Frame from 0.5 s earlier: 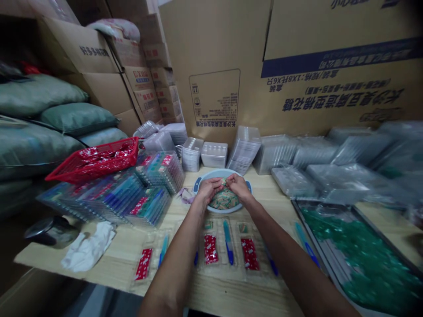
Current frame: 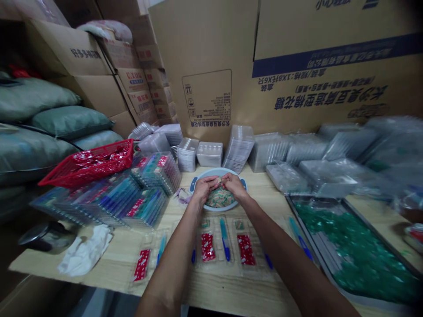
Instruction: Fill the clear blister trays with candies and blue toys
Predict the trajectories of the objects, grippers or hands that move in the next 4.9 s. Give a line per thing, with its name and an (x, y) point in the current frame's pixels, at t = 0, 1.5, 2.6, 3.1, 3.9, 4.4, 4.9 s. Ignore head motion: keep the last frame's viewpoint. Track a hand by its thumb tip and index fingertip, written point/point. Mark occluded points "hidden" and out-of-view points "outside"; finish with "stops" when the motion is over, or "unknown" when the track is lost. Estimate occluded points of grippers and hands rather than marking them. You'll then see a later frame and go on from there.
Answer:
left hand: (220, 181)/(217, 177) (220, 180)/(217, 177) (272, 212)/(277, 213) (272, 222)/(276, 223) (221, 185)/(222, 182) (217, 180)/(216, 177) (221, 183)/(221, 179)
right hand: (222, 179)/(221, 180) (221, 181)/(217, 179) (277, 254)/(268, 240) (277, 254)/(267, 240) (228, 183)/(223, 177) (219, 184)/(217, 183) (223, 183)/(220, 185)

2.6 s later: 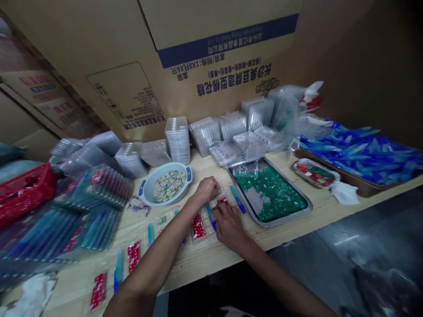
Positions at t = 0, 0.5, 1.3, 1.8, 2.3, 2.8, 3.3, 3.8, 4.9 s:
small green-and-white candy packet: hidden hidden hidden hidden hidden hidden hidden (165, 180) (125, 240)
left hand: (215, 191)/(220, 190) (214, 199)/(219, 199) (169, 183)/(170, 180) (164, 180)/(163, 177) (168, 181)/(167, 178) (153, 182)/(152, 175) (153, 182)/(152, 176) (163, 180)/(161, 177) (122, 243)/(126, 236)
right hand: (219, 223)/(212, 215) (220, 223)/(212, 216) (173, 179)/(169, 175) (167, 183)/(167, 182) (171, 180)/(170, 183) (169, 191)/(170, 186) (171, 185)/(169, 184) (169, 175)/(171, 177) unknown

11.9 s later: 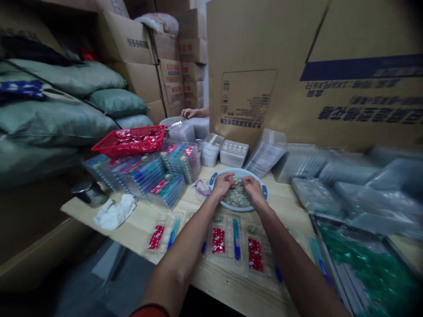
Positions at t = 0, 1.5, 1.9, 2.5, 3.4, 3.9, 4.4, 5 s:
left hand: (241, 178)/(240, 174) (159, 220)/(165, 220) (160, 220)/(166, 219) (160, 219)/(165, 220) (243, 191)/(247, 185) (248, 190)/(246, 187) (279, 260)/(274, 231) (264, 204)/(269, 202)

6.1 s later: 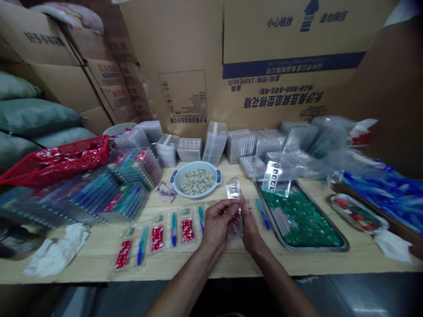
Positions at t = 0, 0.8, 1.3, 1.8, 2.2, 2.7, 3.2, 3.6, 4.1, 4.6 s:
bunch of clear plastic blister lids: (235, 204) (243, 206) (248, 207) (235, 209) (228, 209) (225, 208) (224, 206) (162, 223) (181, 210) (232, 202)
clear plastic blister lid: (278, 178) (278, 178) (278, 178) (278, 178) (278, 178) (278, 178) (278, 178) (279, 175) (272, 173) (235, 193)
left hand: (241, 205)/(238, 203) (236, 199)/(231, 206) (249, 208)/(246, 204) (237, 208)/(235, 206) (228, 210)/(228, 205) (228, 208)/(227, 207) (213, 200)/(212, 198) (155, 215)/(153, 213) (185, 202)/(182, 200) (230, 204)/(224, 205)

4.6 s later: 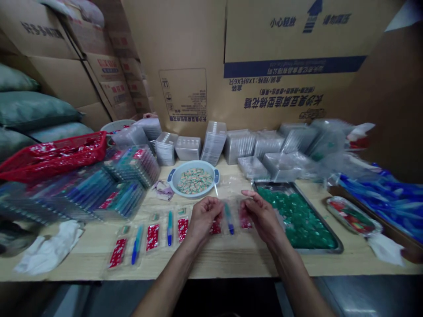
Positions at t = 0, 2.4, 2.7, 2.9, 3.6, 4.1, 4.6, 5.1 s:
bunch of clear plastic blister lids: (228, 203) (226, 186) (225, 185) (225, 186) (224, 189) (178, 195) (221, 212) (247, 209)
left hand: (226, 204)/(220, 205) (229, 183)/(228, 187) (228, 184)/(229, 186) (229, 184)/(230, 186) (225, 182)/(224, 186) (171, 191)/(174, 192) (205, 205)/(206, 205) (254, 198)/(242, 189)

